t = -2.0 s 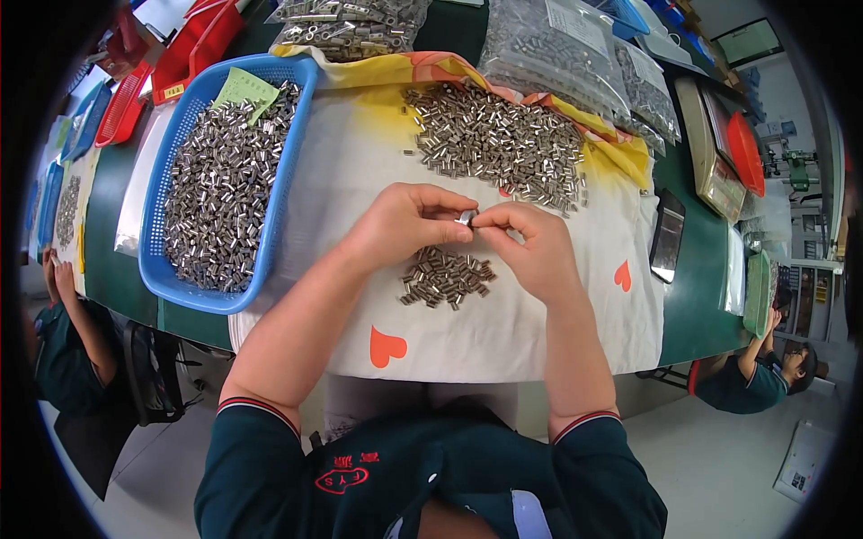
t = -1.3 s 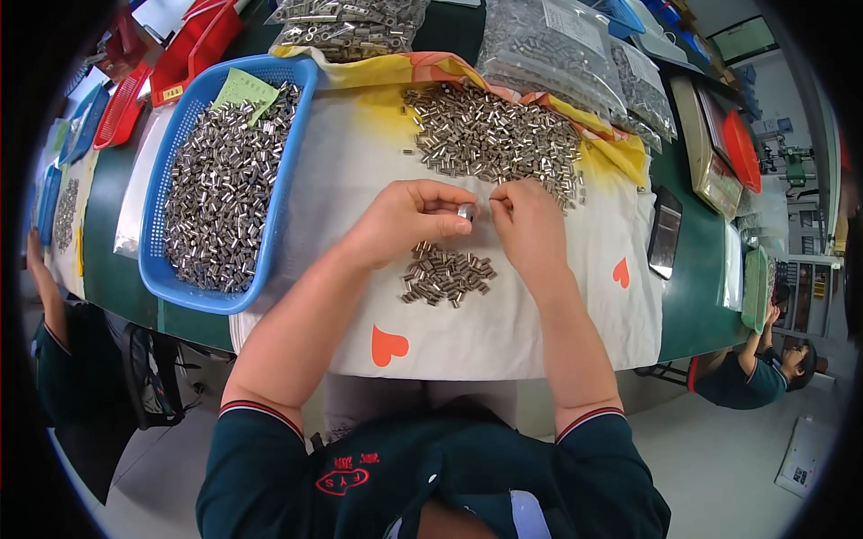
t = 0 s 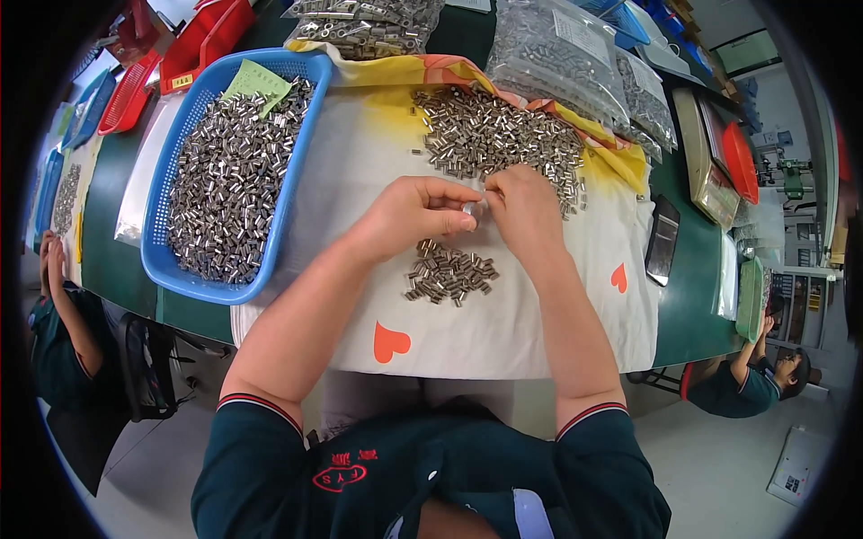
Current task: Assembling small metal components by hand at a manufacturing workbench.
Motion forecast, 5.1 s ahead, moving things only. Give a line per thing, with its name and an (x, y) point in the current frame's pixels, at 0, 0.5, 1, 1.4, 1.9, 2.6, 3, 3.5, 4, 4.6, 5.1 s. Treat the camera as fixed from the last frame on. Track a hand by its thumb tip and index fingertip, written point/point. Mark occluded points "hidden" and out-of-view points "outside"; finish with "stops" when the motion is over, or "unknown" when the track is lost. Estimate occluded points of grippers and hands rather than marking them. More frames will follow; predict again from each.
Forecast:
round steel ring gauge: (469, 210) (471, 211) (470, 219) (470, 215) (475, 237) (468, 205) (461, 218) (469, 242) (463, 213) (463, 218) (467, 235)
small metal sleeve: (483, 193) (478, 218) (475, 224) (478, 223) (486, 232) (483, 212) hidden hidden hidden hidden hidden
small metal sleeve: hidden hidden hidden hidden hidden hidden hidden (495, 180) (475, 213) (472, 224) hidden
left hand: (469, 226)/(477, 206) (468, 225)/(473, 203) (468, 230)/(471, 208) (468, 228)/(472, 206) (473, 252)/(480, 229) (464, 215)/(472, 193) (457, 235)/(463, 205) (466, 254)/(475, 231) (460, 224)/(465, 200) (462, 229)/(467, 205) (459, 251)/(471, 224)
right hand: (492, 192)/(494, 188) (487, 227)/(486, 218) (490, 231)/(487, 222) (486, 229)/(484, 221) (485, 243)/(488, 226) (494, 220)/(492, 212) (484, 227)/(484, 220) (504, 188)/(508, 181) (489, 222)/(489, 218) (484, 231)/(484, 220) (518, 209)/(513, 204)

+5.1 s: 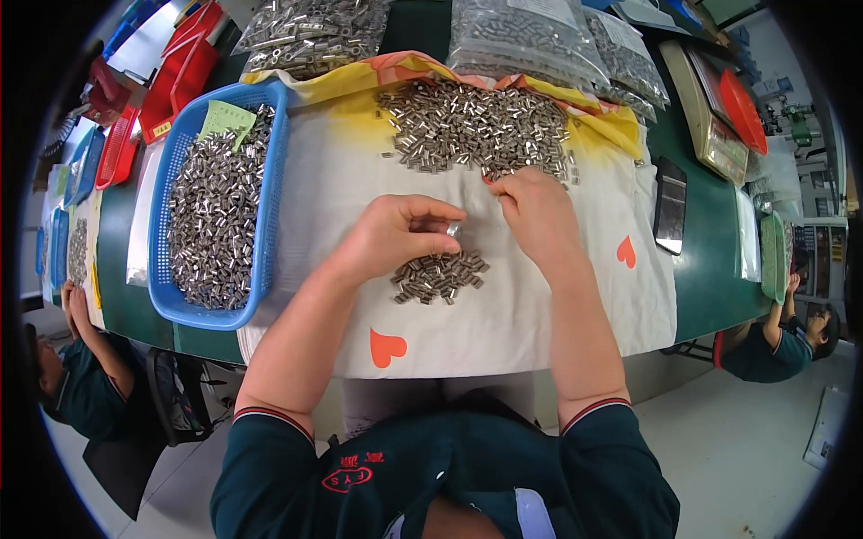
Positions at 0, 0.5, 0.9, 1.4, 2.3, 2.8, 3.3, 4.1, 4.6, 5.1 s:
round steel ring gauge: (453, 229) (448, 207) (447, 212) (451, 229) (450, 211) (449, 211) (445, 201) (451, 213) stops
small metal sleeve: (488, 181) (454, 214) (453, 218) hidden hidden hidden hidden hidden hidden hidden
small metal sleeve: hidden hidden hidden (483, 176) (457, 216) (454, 216) hidden hidden hidden hidden
left hand: (447, 246)/(457, 217) (446, 221)/(450, 195) (448, 222)/(450, 199) (450, 248)/(459, 219) (450, 225)/(454, 200) (448, 226)/(450, 201) (448, 219)/(452, 192) (451, 228)/(454, 201) (452, 224)/(456, 197) (447, 229)/(450, 193)
right hand: (505, 195)/(500, 189) (469, 216)/(466, 210) (467, 223)/(468, 213) (492, 184)/(493, 177) (469, 221)/(469, 214) (467, 222)/(466, 213) (480, 216)/(480, 205) (470, 224)/(470, 216) stops

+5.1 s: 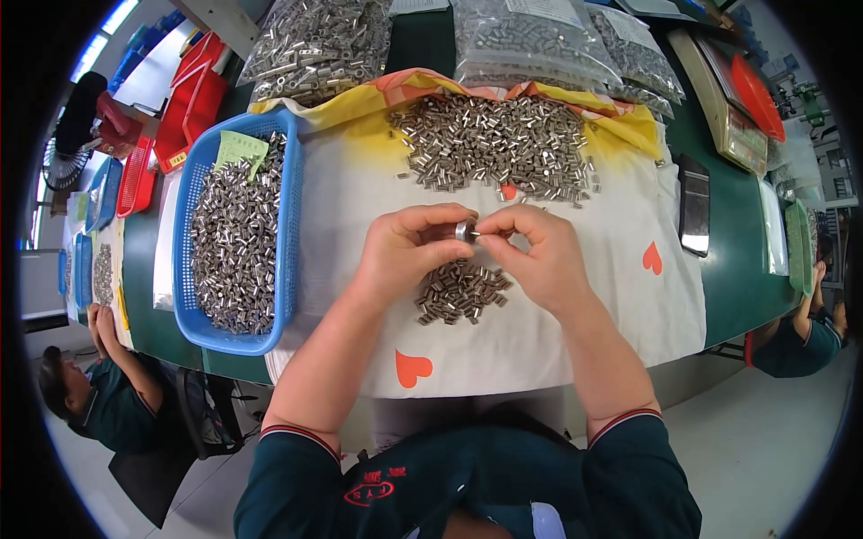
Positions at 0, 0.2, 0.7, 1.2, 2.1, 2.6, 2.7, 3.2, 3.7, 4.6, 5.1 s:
round steel ring gauge: (464, 232) (461, 233) (462, 233) (498, 246) (615, 308) (624, 316) (624, 315) (620, 297) (623, 311) (617, 283) (611, 309)
left hand: (465, 248)/(466, 211) (462, 250)/(462, 217) (464, 247)/(465, 218) (500, 266)/(496, 227) (614, 310)/(614, 299) (634, 319)/(634, 300) (633, 319)/(636, 296) (621, 287)/(623, 285) (627, 307)/(631, 297) (616, 274)/(622, 272) (607, 303)/(614, 294)
right hand: (487, 240)/(487, 229) (484, 238)/(484, 233) (484, 239)/(484, 234) (512, 253)/(517, 256) (627, 299)/(613, 322) (631, 296)/(615, 314) (631, 294)/(618, 310) (624, 301)/(617, 299) (624, 306)/(615, 302) (647, 278)/(642, 280) (680, 220)/(676, 217)

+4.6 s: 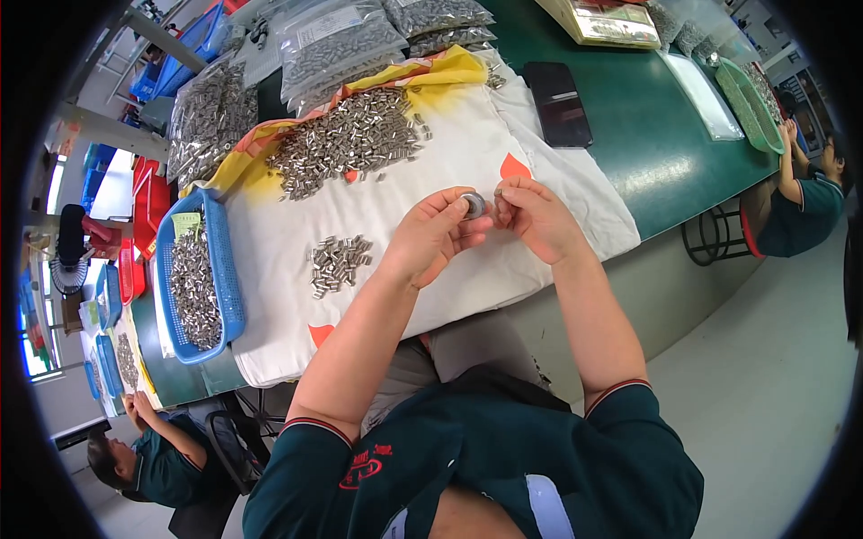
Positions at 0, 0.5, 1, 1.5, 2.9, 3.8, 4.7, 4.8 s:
round steel ring gauge: (472, 206) (478, 232) (432, 239) hidden (324, 254) (345, 225) (337, 231) (338, 231)
small metal sleeve: hidden hidden hidden hidden hidden (387, 174) (336, 228) (336, 229)
left hand: (462, 198)/(476, 195) (467, 228)/(479, 218) (422, 239)/(431, 222) (304, 230)/(308, 221) (339, 267)/(323, 237) (348, 242)/(343, 213) stops
right hand: (506, 188)/(502, 193) (529, 120)/(525, 120) (516, 74)/(521, 68) (522, 83)/(515, 79) (359, 224)/(354, 212) (402, 180)/(392, 176) (341, 226)/(338, 221) (343, 226)/(341, 221)

